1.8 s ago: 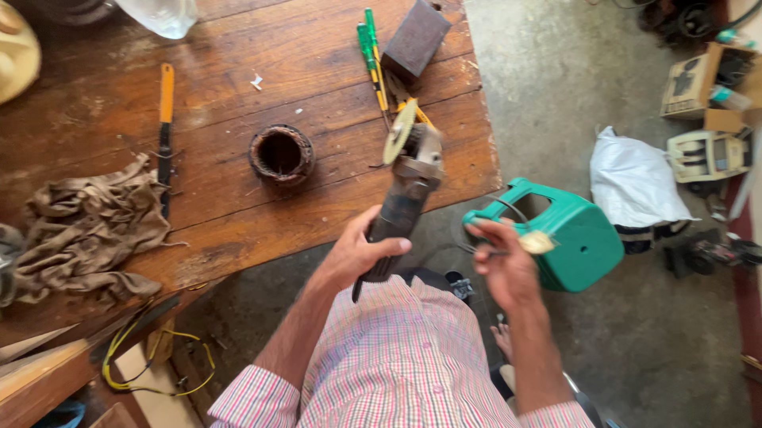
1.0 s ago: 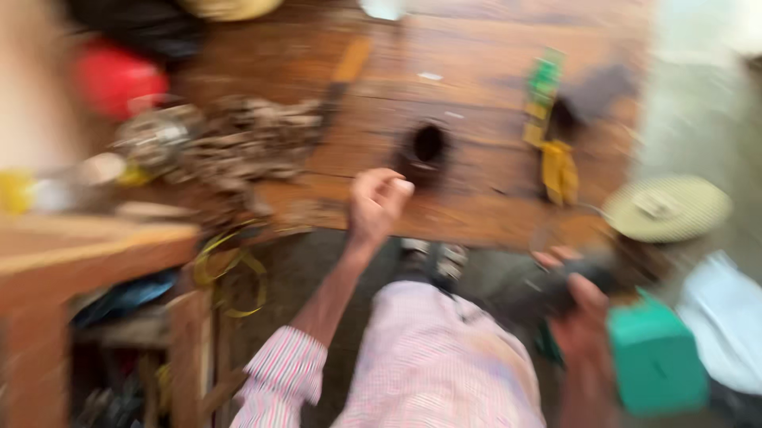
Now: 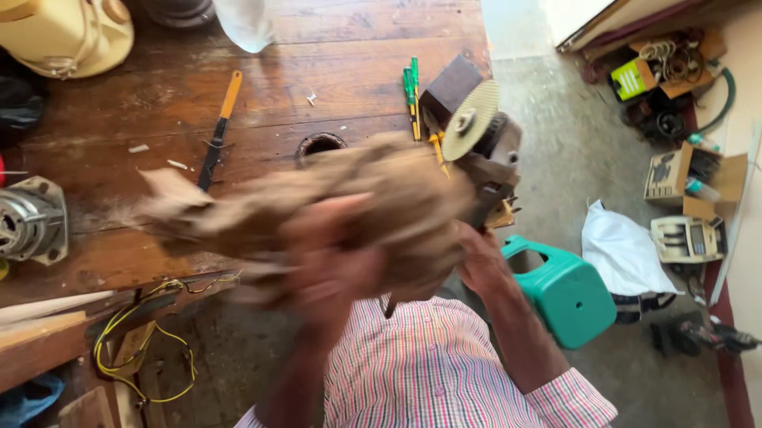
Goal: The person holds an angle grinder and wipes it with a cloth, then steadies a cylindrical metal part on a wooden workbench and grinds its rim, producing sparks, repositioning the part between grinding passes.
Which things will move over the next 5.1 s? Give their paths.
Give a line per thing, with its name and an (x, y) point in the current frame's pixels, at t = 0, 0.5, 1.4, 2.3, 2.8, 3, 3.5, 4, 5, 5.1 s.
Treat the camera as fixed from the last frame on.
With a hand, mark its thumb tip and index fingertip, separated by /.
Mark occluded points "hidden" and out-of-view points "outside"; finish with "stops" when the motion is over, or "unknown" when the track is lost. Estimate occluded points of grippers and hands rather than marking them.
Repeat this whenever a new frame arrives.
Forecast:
angle grinder: (486, 172) (457, 157) (442, 169) (433, 156) (472, 177) (478, 196) (486, 206) (485, 212) (444, 188) (442, 206)
brown cloth: (345, 214) (428, 191) (412, 193) (413, 193) (297, 191) (46, 139) (163, 186) stops
cream plug on black power cord: (501, 216) (479, 210) (461, 221) (483, 215) (494, 212) (501, 229) (505, 246) (474, 265) (666, 195) (632, 166)
left hand: (362, 258)/(329, 202) (461, 195)/(457, 178) (424, 197)/(364, 156) (452, 205)/(377, 162) (271, 179)/(227, 147) outside (460, 290)/(459, 217) (483, 262)/(460, 221) (494, 237)/(468, 229) (486, 249)/(461, 238)
right hand: (453, 224)/(440, 200) (428, 228)/(441, 182) (415, 233)/(435, 204) (424, 219)/(433, 200) (444, 214)/(465, 198) (447, 228)/(464, 214) (453, 237)/(462, 226) (448, 243)/(470, 231) (628, 195)/(637, 200) (639, 174)/(631, 173)

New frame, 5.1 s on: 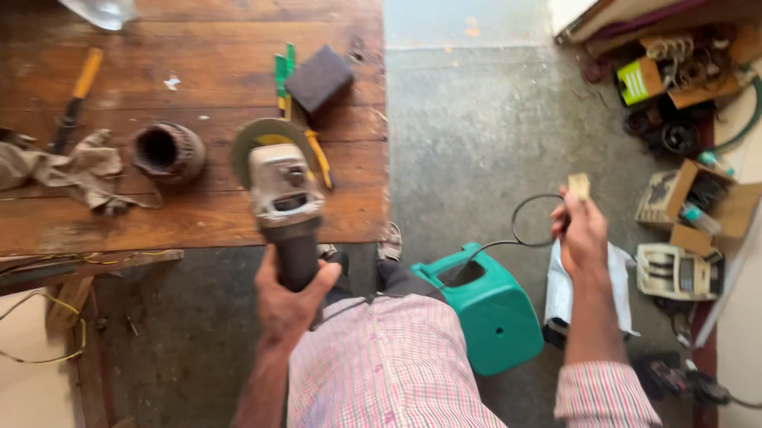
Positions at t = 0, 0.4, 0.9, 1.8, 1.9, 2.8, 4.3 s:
angle grinder: (288, 214) (219, 226) (116, 342) (349, 195) (367, 197) (270, 224) (163, 253)
cream plug on black power cord: (579, 187) (609, 181) (544, 190) (392, 210) (395, 215) (494, 199) (371, 203)
left hand: (332, 267)/(310, 251) (288, 276)/(268, 266) (122, 281)/(86, 276) (377, 249)/(358, 231) (388, 254)/(370, 232) (313, 264)/(298, 256) (230, 281)/(209, 276)
right hand: (583, 196)/(577, 194) (619, 172)/(610, 165) outside (375, 231)/(359, 217) (379, 235)/(364, 220) (489, 196)/(484, 192) (367, 199)/(366, 195)

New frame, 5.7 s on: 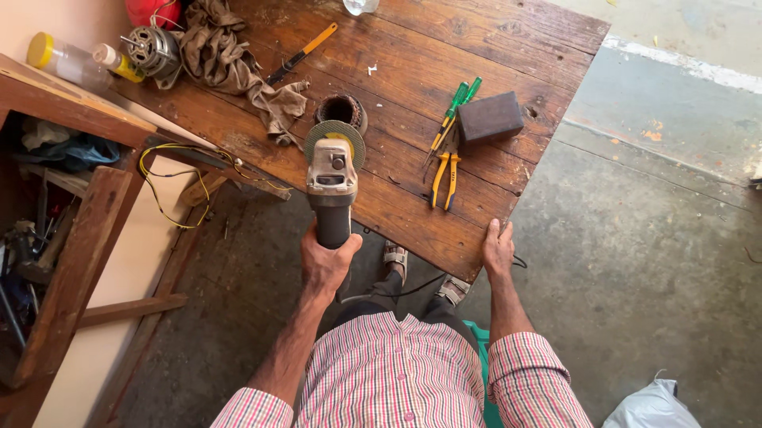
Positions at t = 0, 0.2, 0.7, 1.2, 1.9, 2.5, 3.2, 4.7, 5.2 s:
angle grinder: (331, 193) (329, 194) (320, 198) (329, 194) (419, 205) (409, 216) (389, 216) (415, 204) (400, 205)
left hand: (357, 237)/(343, 228) (355, 238)/(341, 229) (352, 240)/(338, 230) (359, 237)/(351, 238) (428, 253)/(407, 236) (311, 204)/(312, 194) (365, 142)/(359, 109) unknown
right hand: (494, 214)/(513, 215) (495, 213)/(514, 216) (499, 208)/(516, 210) (502, 206)/(518, 212) (384, 238)/(386, 230) (387, 248)/(407, 236) (368, 241)/(388, 235) (390, 228)/(410, 222) (379, 228)/(401, 225)

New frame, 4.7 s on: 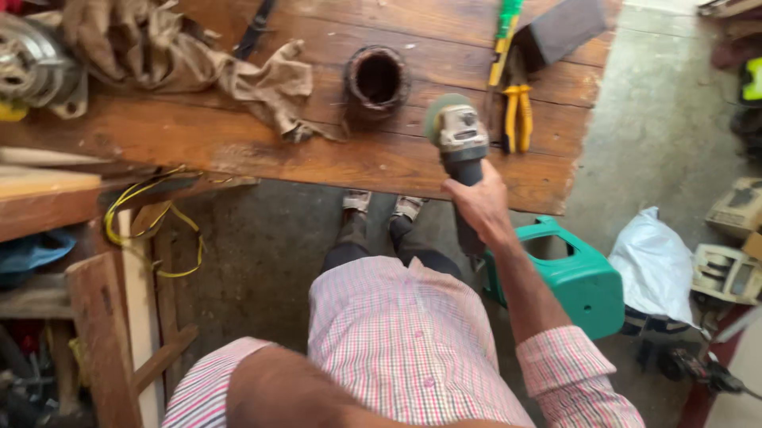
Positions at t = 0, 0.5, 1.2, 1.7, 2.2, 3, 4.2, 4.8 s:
angle grinder: (462, 147) (441, 153) (426, 154) (424, 170) (416, 173) (418, 163) stops
dark cylindrical metal part: (376, 81) (376, 81) (374, 86) (372, 102) (376, 95) stops
right hand: (446, 183)/(459, 168) (430, 187)/(446, 173) (420, 191)/(436, 175) (418, 207)/(431, 188) (410, 213)/(426, 197) (412, 199)/(426, 182) stops

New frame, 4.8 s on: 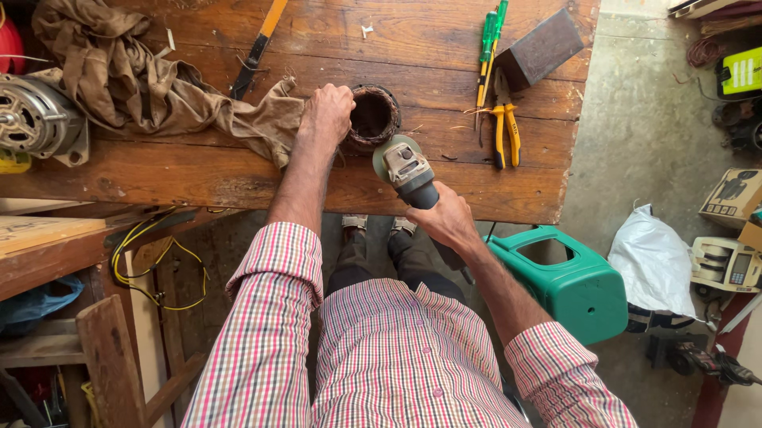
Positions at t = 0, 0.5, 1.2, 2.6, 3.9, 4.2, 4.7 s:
right hand: (412, 215)/(423, 200) (414, 213)/(426, 196) (417, 213)/(428, 197) (419, 210)/(430, 194) (423, 208)/(433, 193) stops

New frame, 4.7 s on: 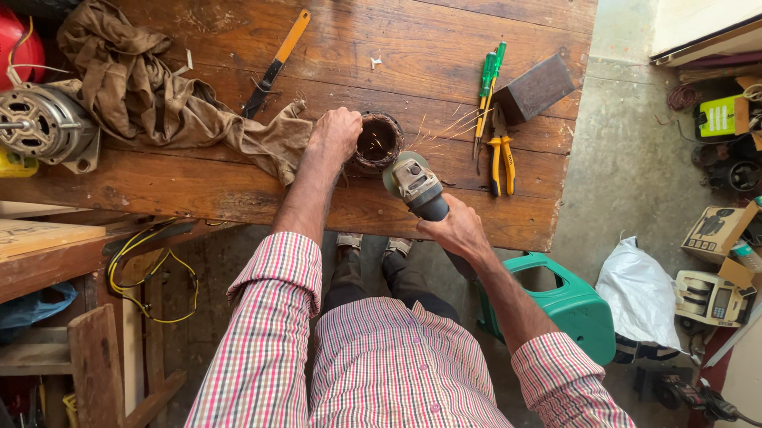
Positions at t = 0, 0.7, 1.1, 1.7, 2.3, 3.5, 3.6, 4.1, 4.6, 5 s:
angle grinder: (419, 190) (423, 189) (423, 188) (420, 194) (433, 226) (410, 227) (408, 228) (408, 225) stops
dark cylindrical metal part: (375, 141) (376, 141) (376, 140) (374, 139) (368, 147) (377, 156) (379, 155) stops
left hand: (352, 129)/(349, 128) (354, 129)/(349, 129) (356, 129)/(350, 127) (358, 126)/(349, 125) (352, 123)/(349, 124) (371, 133)/(363, 132) stops
right hand: (423, 226)/(434, 213) (425, 224)/(436, 210) (426, 224)/(436, 211) (421, 231)/(433, 216) (430, 263)/(443, 246) (409, 264)/(423, 248) (407, 266)/(421, 251) (405, 263)/(418, 248) stops

